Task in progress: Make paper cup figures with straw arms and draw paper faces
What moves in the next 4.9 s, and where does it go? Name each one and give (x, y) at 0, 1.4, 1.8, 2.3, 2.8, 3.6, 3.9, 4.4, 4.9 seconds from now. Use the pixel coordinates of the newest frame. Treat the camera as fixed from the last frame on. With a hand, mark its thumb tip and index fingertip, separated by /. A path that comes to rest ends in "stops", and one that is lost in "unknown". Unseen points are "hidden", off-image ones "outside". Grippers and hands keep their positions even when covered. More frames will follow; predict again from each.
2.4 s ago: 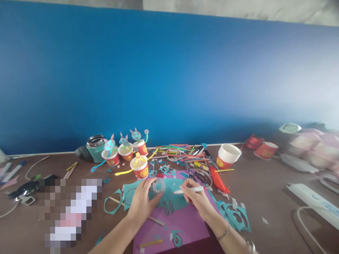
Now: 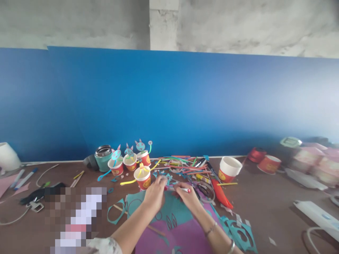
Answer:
white marker with red end: (183, 190) (190, 212) (190, 211) (189, 211) (189, 211) (190, 212) (190, 212) (187, 208) (185, 212)
teal paper sheet with drawings: (166, 207) (166, 207) (166, 207) (166, 207) (166, 207) (166, 207) (166, 207) (170, 203) (171, 202)
left hand: (160, 189)/(169, 181) (167, 212)/(173, 205) stops
right hand: (176, 188)/(173, 190) (181, 210)/(187, 216) (180, 207)/(186, 214) (180, 207)/(186, 214) (180, 208)/(186, 214) (181, 210)/(187, 215) (181, 210)/(187, 215) (178, 202)/(184, 210) (177, 208)/(182, 214)

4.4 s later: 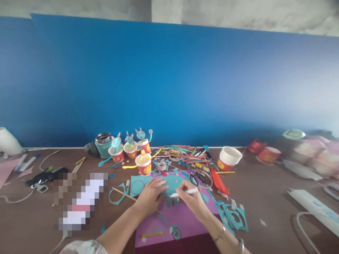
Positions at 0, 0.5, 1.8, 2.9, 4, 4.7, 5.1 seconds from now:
white marker with red end: (185, 193) (183, 196) (184, 196) (183, 196) (193, 186) (178, 190) (178, 190)
left hand: (163, 195)/(169, 188) (164, 194)/(170, 188) (164, 194)/(169, 187) (164, 195)/(169, 188) (150, 189)/(160, 185) (149, 192)/(162, 183) (147, 190)/(161, 184)
right hand: (177, 188)/(182, 195) (175, 193)/(180, 198) (177, 194)/(181, 198) (175, 192)/(181, 198) (186, 178)/(189, 188) (169, 187)/(174, 193) (169, 187)/(174, 193)

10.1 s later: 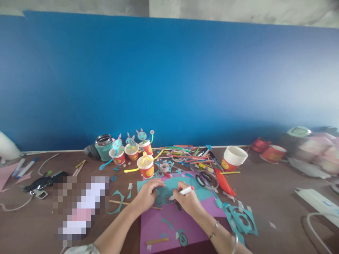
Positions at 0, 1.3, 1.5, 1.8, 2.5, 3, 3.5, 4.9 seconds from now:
right hand: (174, 190)/(179, 195) (172, 190)/(178, 196) (173, 190)/(178, 196) (173, 190)/(179, 196) (176, 185)/(181, 191) (169, 190)/(172, 194) stops

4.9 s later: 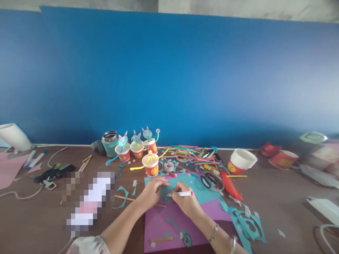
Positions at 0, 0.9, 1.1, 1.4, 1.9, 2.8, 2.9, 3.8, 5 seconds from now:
white marker with red end: (181, 194) (182, 195) (182, 194) (182, 195) (182, 194) (181, 195) (181, 194) (189, 188) (192, 173)
teal paper sheet with drawings: (181, 190) (181, 190) (181, 190) (181, 190) (181, 190) (181, 190) (181, 190) (181, 191) (187, 196)
left hand: (157, 188)/(169, 186) (157, 189)/(169, 186) (157, 189)/(169, 186) (157, 189)/(169, 186) (157, 189)/(169, 186) (157, 189)/(169, 186) (157, 189)/(169, 186) (155, 187)/(168, 182) (156, 204)/(160, 194)
right hand: (173, 191)/(177, 196) (175, 193)/(178, 197) (174, 191)/(178, 196) (174, 193)/(178, 197) (174, 193)/(178, 197) (173, 193)/(177, 197) (173, 192)/(177, 197) (180, 183)/(182, 190) (183, 169)/(184, 173)

